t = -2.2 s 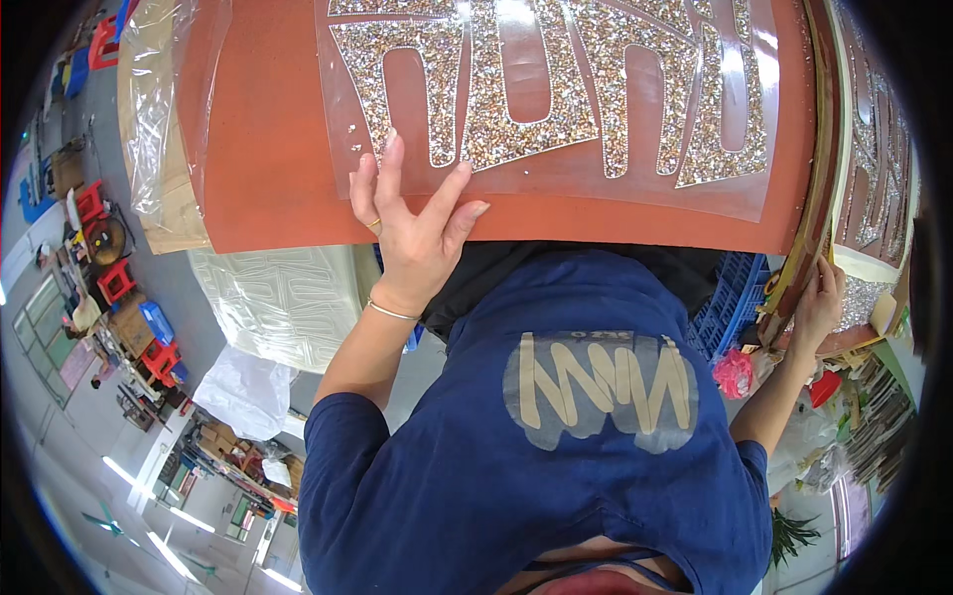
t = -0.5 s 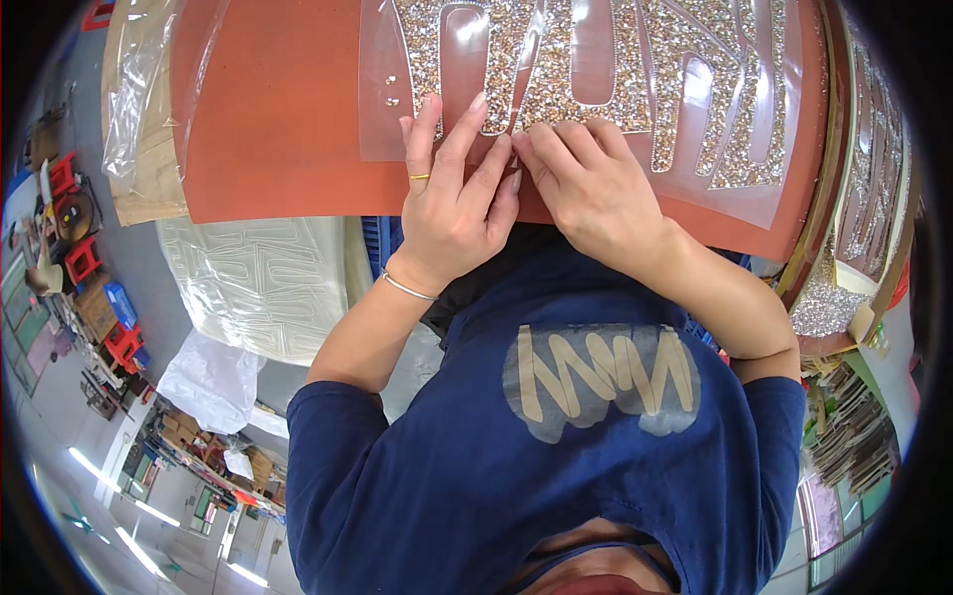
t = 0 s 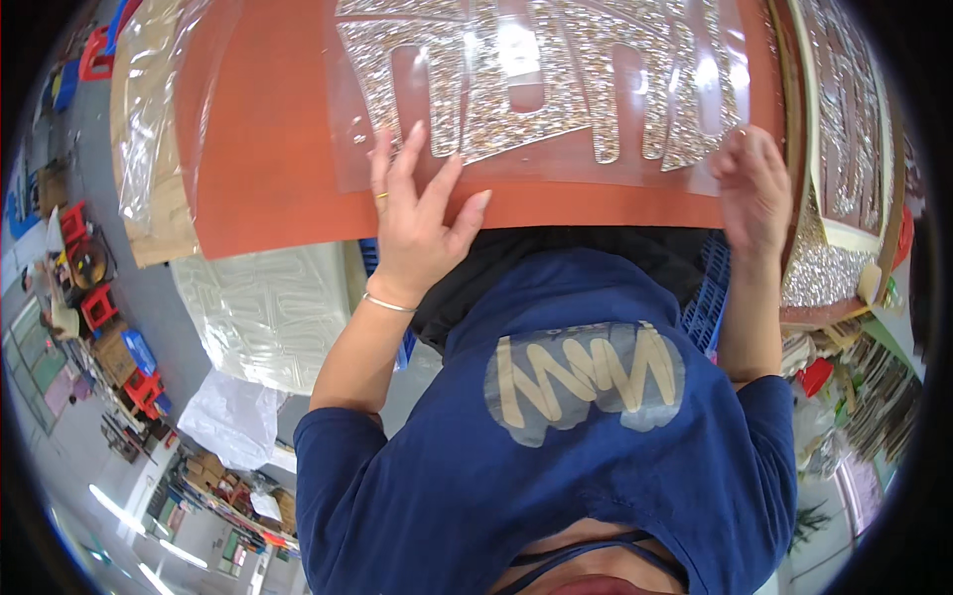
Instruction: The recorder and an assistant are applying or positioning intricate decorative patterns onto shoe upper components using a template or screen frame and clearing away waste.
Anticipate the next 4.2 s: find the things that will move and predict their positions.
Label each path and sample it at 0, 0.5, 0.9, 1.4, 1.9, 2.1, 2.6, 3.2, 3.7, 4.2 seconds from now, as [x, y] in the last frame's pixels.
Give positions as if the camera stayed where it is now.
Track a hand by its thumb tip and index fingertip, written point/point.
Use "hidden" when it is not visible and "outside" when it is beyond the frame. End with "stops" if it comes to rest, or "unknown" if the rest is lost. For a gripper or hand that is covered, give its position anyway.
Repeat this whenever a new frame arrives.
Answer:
clear plastic film: [161, 97] [161, 97] [161, 97] [161, 97] [161, 97] [161, 97] [161, 97] [161, 97] [161, 97] [167, 69]
left hand: [476, 193]/[459, 163] [450, 162]/[434, 157] [430, 169]/[391, 149] [446, 162]/[440, 152] [440, 148]/[426, 154] [397, 161]/[388, 160] [362, 147]/[354, 141] [196, 196]/[165, 221] [184, 199]/[183, 198] [153, 221]/[158, 212]
right hand: [751, 145]/[737, 129] [794, 248]/[796, 239] [749, 215]/[761, 207] [676, 186]/[676, 153] [714, 169]/[714, 154] [801, 200]/[802, 197] [793, 207]/[792, 202] [796, 194]/[797, 191] [813, 199]/[819, 188] [741, 172]/[737, 160]

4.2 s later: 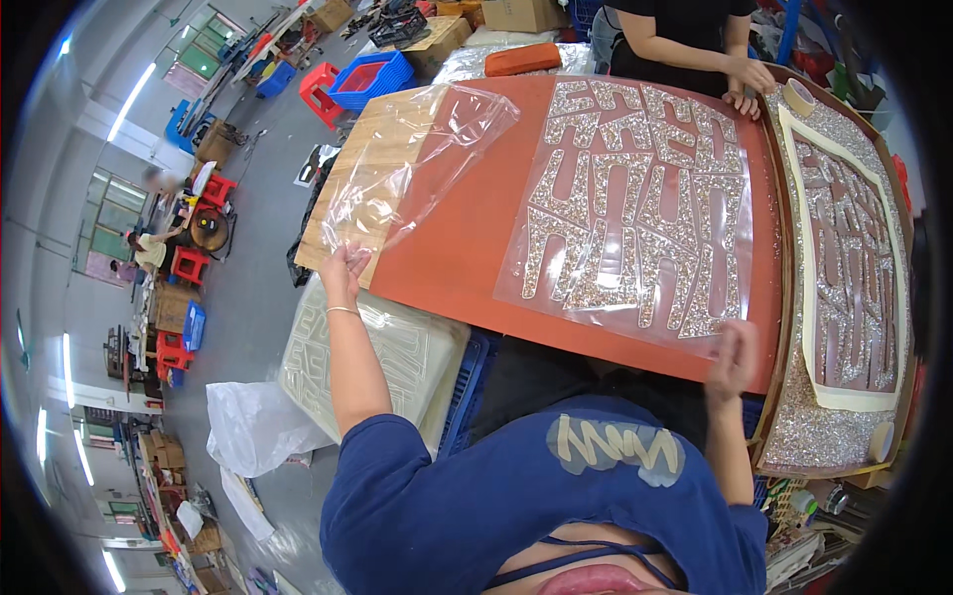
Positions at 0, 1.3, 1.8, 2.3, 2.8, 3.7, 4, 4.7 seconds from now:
clear plastic film: [414, 167] [521, 110] [620, 143] [631, 151] [626, 162] [638, 157] [638, 165] [640, 199]
left hand: [343, 246]/[349, 245] [453, 136]/[452, 138] [507, 175]/[504, 175] [519, 190]/[481, 175] [507, 195]/[495, 186] [481, 164]/[494, 176] [474, 197]/[480, 209] [487, 263]/[498, 273]
right hand: [725, 334]/[723, 326] [526, 248]/[512, 248] [693, 307]/[675, 299] [691, 318]/[680, 299] [703, 320]/[691, 305] [735, 288]/[728, 267] [744, 289]/[752, 267] [767, 323]/[753, 324]

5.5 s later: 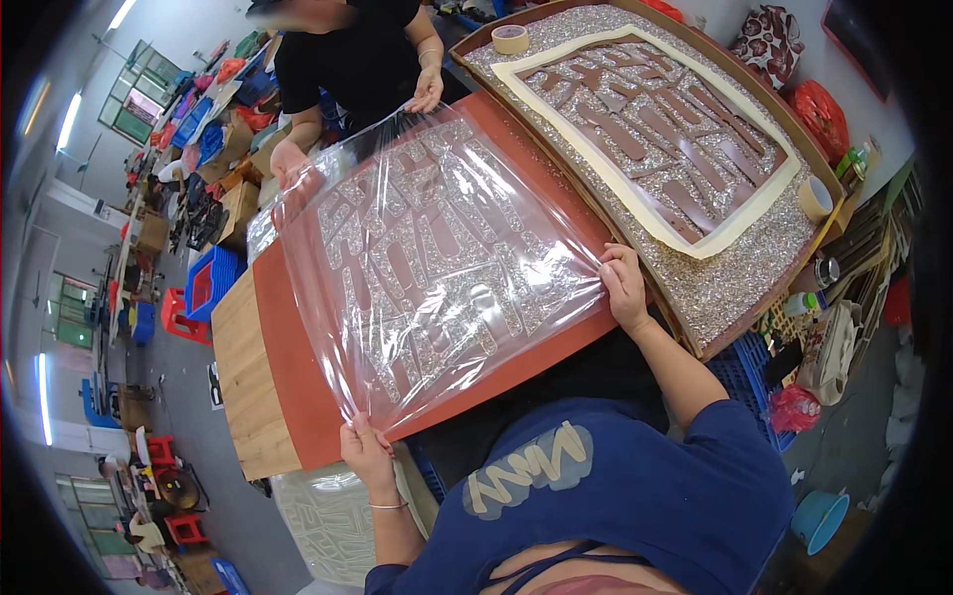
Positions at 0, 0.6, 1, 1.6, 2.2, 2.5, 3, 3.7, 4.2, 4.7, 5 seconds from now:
clear plastic film: [432, 260] [398, 273] [401, 269] [406, 259] [422, 274] [437, 271] [432, 275] [416, 267] [400, 271] stops
left hand: [358, 415]/[370, 420] [366, 417]/[378, 416] [370, 412]/[382, 413] [376, 407]/[387, 410] [378, 404]/[382, 409] [374, 398]/[377, 403] [379, 398]/[377, 404] [383, 402]/[367, 400] [402, 395]/[380, 396] [406, 405]/[374, 399] [432, 290]/[381, 275]
right hand: [606, 269]/[604, 272] [620, 271]/[619, 276] [619, 266]/[620, 273] [619, 265]/[620, 277] [611, 280]/[613, 280] [595, 277]/[603, 284] [595, 288]/[605, 293] [598, 286]/[599, 273] [627, 312]/[612, 296] [594, 338]/[591, 294] [589, 315]/[597, 295]

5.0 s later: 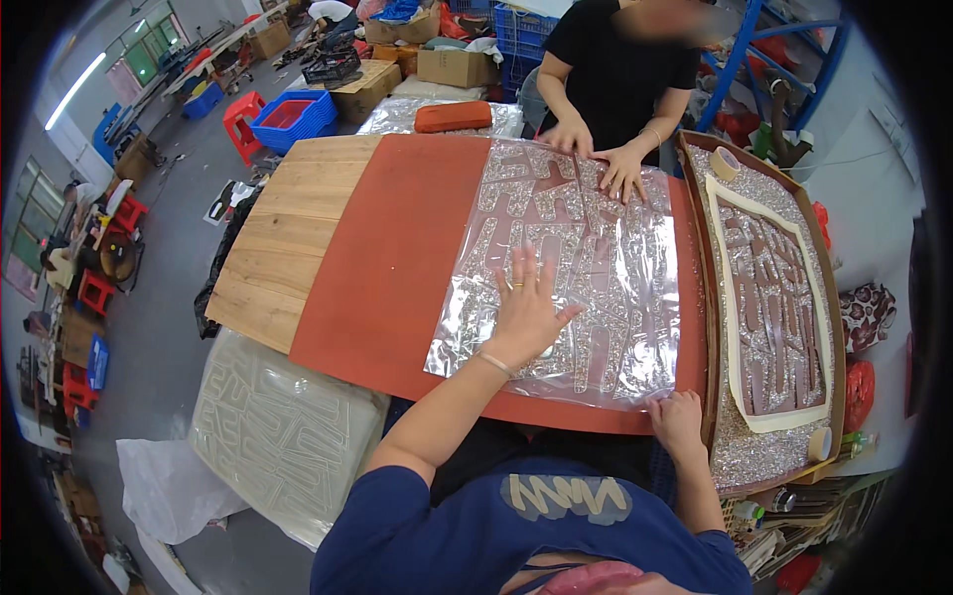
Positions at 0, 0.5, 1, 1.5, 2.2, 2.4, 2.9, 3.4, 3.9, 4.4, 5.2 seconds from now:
clear sheet with white pattern outlines: hidden hidden hidden hidden [271, 439] [271, 439] [275, 458] [226, 389] [521, 301] [546, 272] [554, 271]
left hand: [578, 308]/[542, 259] [470, 297]/[433, 270] [512, 235]/[490, 214] [471, 287]/[445, 260] [396, 420]/[358, 399] [377, 411]/[341, 391] [302, 414]/[307, 414] [250, 349]/[260, 356] [626, 435]/[640, 409] [526, 394]/[537, 376] [535, 394]/[543, 370]
right hand: [649, 414]/[662, 403] [632, 386]/[659, 354] [623, 263]/[638, 246] [670, 383]/[692, 359] [570, 409]/[561, 403] [559, 404]/[553, 398] [567, 384]/[560, 379] [560, 387]/[556, 379] [660, 340]/[626, 338] [694, 318]/[712, 296] [660, 357]/[687, 322]

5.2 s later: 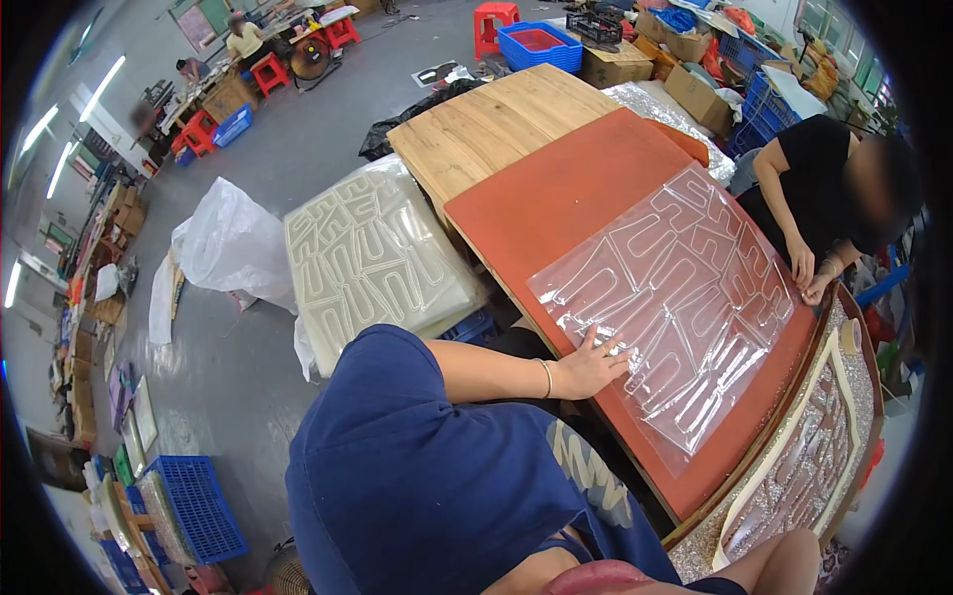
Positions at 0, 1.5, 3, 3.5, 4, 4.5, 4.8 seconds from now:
left hand: [605, 377]/[624, 364] [604, 378]/[623, 368] [658, 280]/[652, 246] unknown
right hand: [724, 408]/[761, 395] outside [709, 346]/[724, 343] [725, 313]/[739, 319] [747, 271]/[763, 257] [743, 237]/[755, 225] [739, 262]/[745, 245]

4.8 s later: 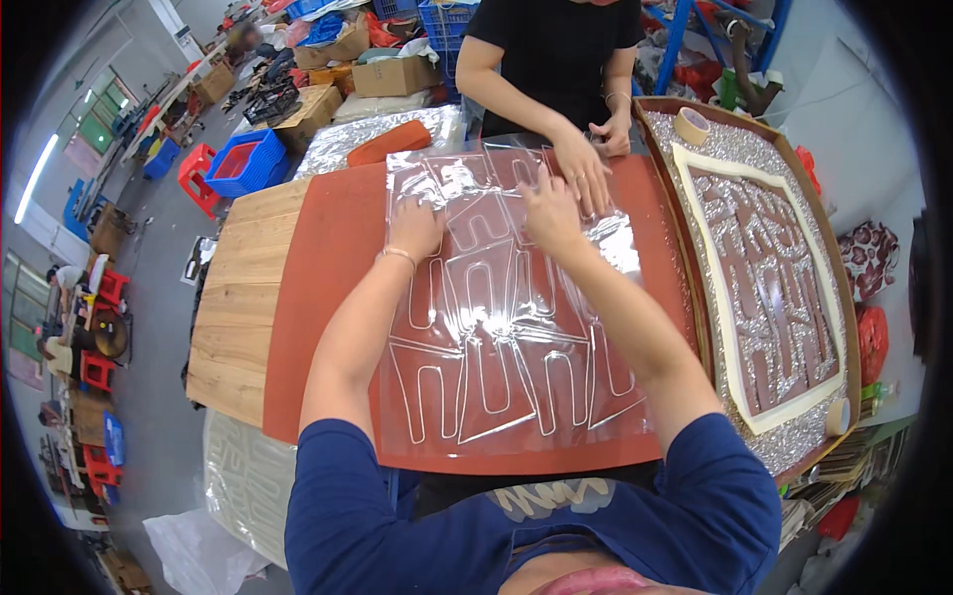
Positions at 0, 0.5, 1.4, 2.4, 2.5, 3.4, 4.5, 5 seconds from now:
clear plastic backing film: hidden hidden [518, 286] [521, 302] [522, 303] [531, 307] [524, 363] [528, 457]
left hand: [449, 218]/[430, 210] [472, 181]/[445, 162] [465, 171]/[458, 156] [452, 188]/[463, 178] [450, 187]/[460, 177] [432, 190]/[434, 185] [368, 293]/[371, 284] [363, 506]/[359, 506]
right hand: [531, 205]/[522, 183] [527, 238]/[518, 214] [528, 276]/[514, 252] [558, 306]/[547, 287] [558, 306]/[548, 289] [583, 327]/[573, 311] [626, 380]/[615, 367] [643, 575]/[629, 575]

